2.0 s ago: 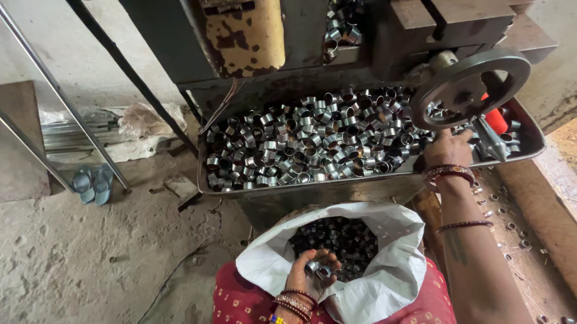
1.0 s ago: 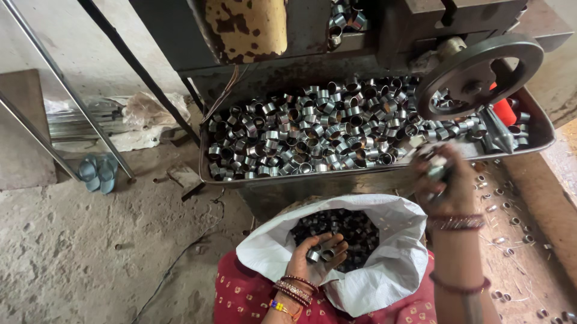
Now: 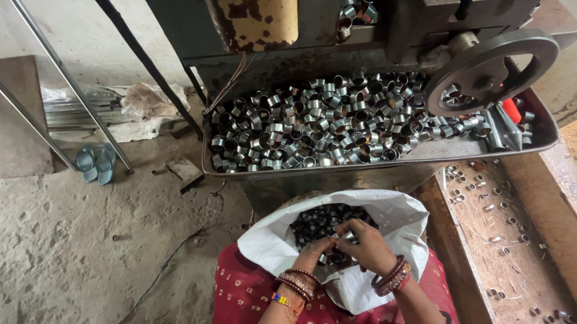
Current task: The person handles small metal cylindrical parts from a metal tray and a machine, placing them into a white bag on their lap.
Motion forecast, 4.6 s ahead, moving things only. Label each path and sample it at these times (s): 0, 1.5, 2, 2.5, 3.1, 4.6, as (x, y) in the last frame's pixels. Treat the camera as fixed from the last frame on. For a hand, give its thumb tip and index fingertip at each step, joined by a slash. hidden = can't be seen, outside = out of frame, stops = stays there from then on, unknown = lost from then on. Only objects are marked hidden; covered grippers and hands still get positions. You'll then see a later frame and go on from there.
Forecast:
handful of metal rings: (336, 247) (326, 247) (322, 243) (324, 239) hidden hidden
handful of metal rings: hidden hidden hidden hidden (370, 252) (328, 250)
left hand: (331, 237)/(335, 239) (310, 225)/(334, 231) (311, 224)/(328, 226) (319, 229)/(331, 231) (314, 275)/(324, 275) (326, 237)/(330, 234)
right hand: (336, 236)/(339, 222) (332, 276)/(337, 264) (537, 274)/(547, 266) (542, 254)/(560, 247) (382, 231)/(359, 234) (405, 149)/(433, 117)

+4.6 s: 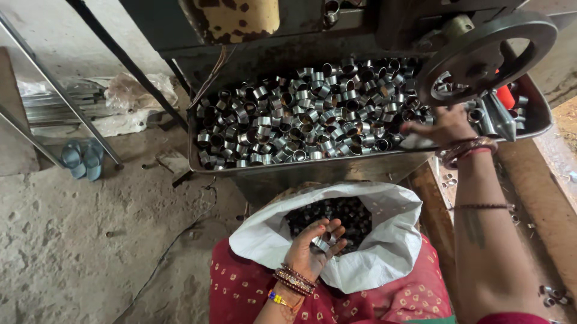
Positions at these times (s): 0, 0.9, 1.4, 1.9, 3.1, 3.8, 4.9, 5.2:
handful of metal rings: hidden (429, 111) (445, 132) (359, 232) (356, 241) (329, 255) (321, 233) (329, 218)
left hand: (320, 227)/(325, 223) (318, 224)/(323, 221) (319, 218)/(331, 216) (321, 220)/(339, 220) (331, 252)/(334, 245) (316, 231)/(327, 234) (330, 237)/(332, 223) (332, 230)/(327, 207)
right hand: (402, 134)/(431, 99) (417, 120)/(426, 104) (452, 127)/(445, 116) (373, 225)/(356, 220) (366, 236)/(351, 223) (336, 261)/(335, 227) (363, 238)/(365, 217) (411, 169)/(434, 144)

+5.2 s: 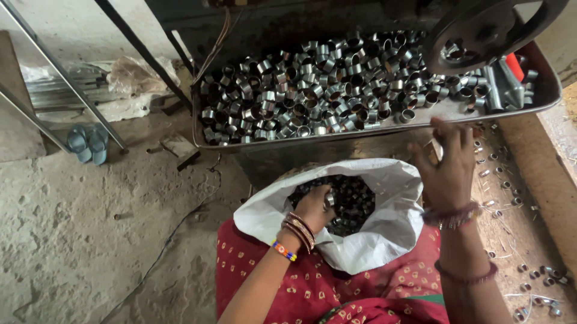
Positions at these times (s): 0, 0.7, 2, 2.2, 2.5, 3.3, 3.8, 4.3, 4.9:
handful of metal rings: hidden hidden (341, 217) (342, 218) (351, 217) (347, 218) (345, 217) (336, 219) (336, 231)
left hand: (332, 211)/(327, 188) (326, 236)/(320, 224) (321, 193)/(336, 198) (326, 197)/(340, 202) (336, 205)/(351, 205) (333, 205)/(348, 201) (338, 206)/(346, 197) (329, 202)/(341, 203) (338, 221)/(346, 218)
right hand: (409, 146)/(433, 119) (399, 103)/(426, 72) (337, 225)/(336, 203) (339, 231)/(340, 201) (349, 225)/(359, 204) (353, 221)/(367, 204) (381, 202)/(382, 203) (345, 217)/(341, 193) (432, 76)/(450, 49)

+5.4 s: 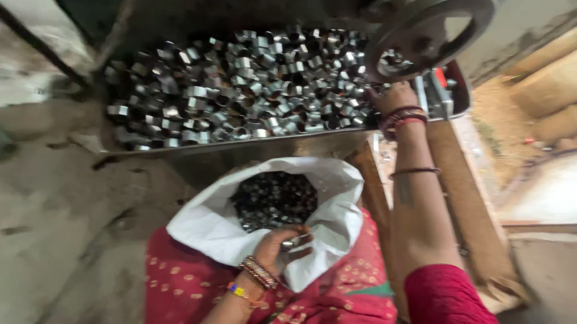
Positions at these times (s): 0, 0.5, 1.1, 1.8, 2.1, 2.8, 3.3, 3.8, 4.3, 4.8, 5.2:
handful of metal rings: hidden (401, 100) (283, 216) (294, 230) (296, 234) (300, 231) (299, 225) (287, 229) (280, 228) (275, 227) (272, 231)
handful of metal rings: hidden hidden hidden hidden hidden hidden hidden hidden hidden (315, 63) (337, 74)
left hand: (294, 234)/(301, 231) (287, 232)/(297, 227) (270, 213)/(287, 212) (282, 219)/(298, 219) (284, 223)/(297, 225) (296, 228)/(301, 219) (294, 228)/(296, 221) (284, 227)/(287, 215) (284, 232)/(286, 220) (275, 230)/(279, 219) (266, 229)/(274, 216)
right hand: (369, 92)/(392, 91) (410, 72)/(406, 83) (288, 201)/(284, 195) (301, 219)/(305, 207) (308, 220)/(311, 205) (315, 227)/(320, 211) (302, 232)/(303, 217) (295, 216)/(297, 204) (266, 82)/(281, 28) (298, 79)/(307, 46) (340, 63)/(340, 53)

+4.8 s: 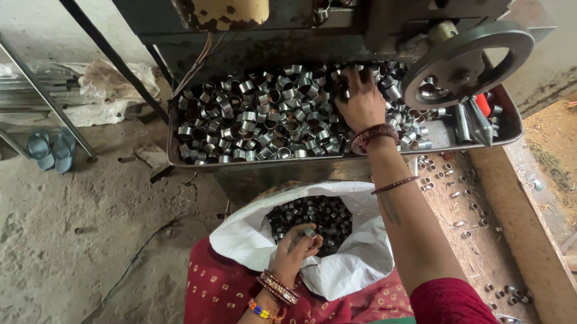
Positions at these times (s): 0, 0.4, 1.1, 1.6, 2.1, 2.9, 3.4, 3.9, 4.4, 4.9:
handful of metal rings: (353, 86) (374, 95) (308, 234) (312, 243) (309, 244) (312, 241) (322, 250) (332, 247) (314, 236) hidden
handful of metal rings: hidden hidden hidden hidden (403, 113) (379, 155) (328, 214) (360, 213) (375, 227) (327, 239)
left hand: (309, 239)/(313, 229) (301, 235)/(310, 224) (295, 222)/(318, 226) (304, 225)/(319, 229) (301, 226)/(316, 230) (298, 222)/(321, 225) (313, 228)/(326, 226) (322, 230)/(337, 230) (330, 235)/(316, 221) (299, 220)/(321, 226)
right hand: (337, 99)/(347, 70) (377, 85)/(377, 77) (308, 253)/(303, 238) (365, 136)/(382, 102) (394, 109)/(406, 100) (393, 125)/(378, 134) (335, 196)/(326, 205) (365, 199)/(359, 204) (387, 207)/(372, 216) (346, 221)/(336, 222)

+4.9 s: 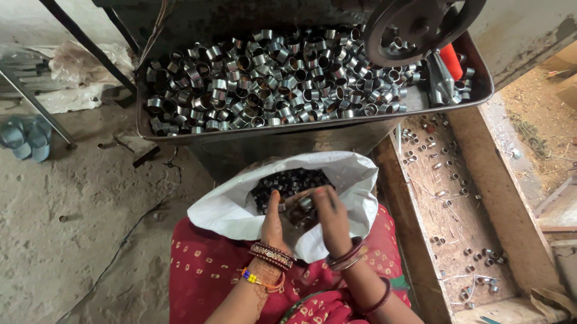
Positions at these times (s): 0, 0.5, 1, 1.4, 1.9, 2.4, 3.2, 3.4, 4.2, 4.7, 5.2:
handful of metal rings: (302, 211) (297, 210) (286, 196) (286, 202) (288, 221) (284, 221) (298, 217) hidden hidden hidden hidden
handful of metal rings: hidden hidden hidden hidden (395, 92) (409, 83) (350, 194) (298, 215) (304, 216) (309, 209) (306, 203)
left hand: (275, 194)/(297, 199) (289, 194)/(302, 193) (295, 196)/(295, 180) (284, 187)/(293, 184) (282, 203)/(295, 203) (273, 200)/(290, 203) (288, 196)/(304, 199) (298, 207)/(299, 197) (292, 199)/(305, 200) (294, 196)/(313, 195) (297, 188)/(314, 192)
right hand: (320, 191)/(310, 194) (351, 142)/(366, 129) (369, 117)/(396, 78) (374, 116)/(392, 76) (385, 93)/(395, 84) (420, 63)/(414, 73) (361, 178)/(350, 175) (296, 205)/(296, 197) (311, 199)/(305, 195) (322, 188)/(314, 186) (319, 197)/(311, 192)

